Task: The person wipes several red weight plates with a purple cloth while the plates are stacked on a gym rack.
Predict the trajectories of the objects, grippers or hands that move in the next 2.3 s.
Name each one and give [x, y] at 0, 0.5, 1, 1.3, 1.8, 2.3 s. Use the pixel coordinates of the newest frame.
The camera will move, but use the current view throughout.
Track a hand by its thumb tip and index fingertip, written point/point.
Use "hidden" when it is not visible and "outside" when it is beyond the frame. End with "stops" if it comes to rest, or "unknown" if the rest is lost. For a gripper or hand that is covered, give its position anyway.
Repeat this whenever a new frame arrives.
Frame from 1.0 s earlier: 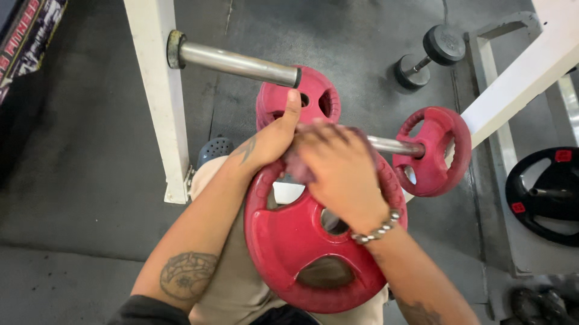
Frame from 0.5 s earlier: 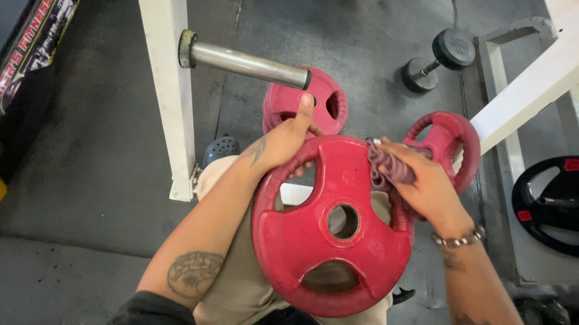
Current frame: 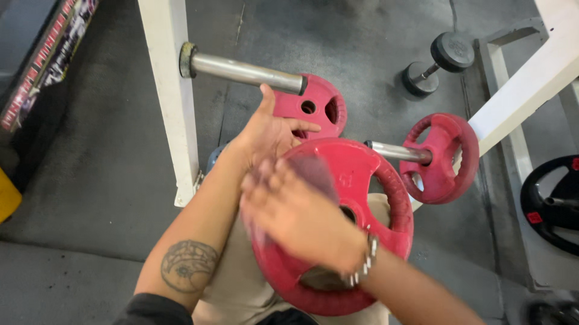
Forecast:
purple cloth: [303, 185] [331, 156] [397, 227] [364, 241] [355, 162] [399, 239]
left hand: [262, 86]/[319, 130] [278, 90]/[323, 145] [316, 152]/[321, 141] [321, 145]/[325, 145] stops
right hand: [264, 217]/[241, 202] [346, 170]/[319, 165] [422, 256]/[384, 214] [356, 250]/[348, 227] [365, 166]/[347, 140] [414, 263]/[400, 218]

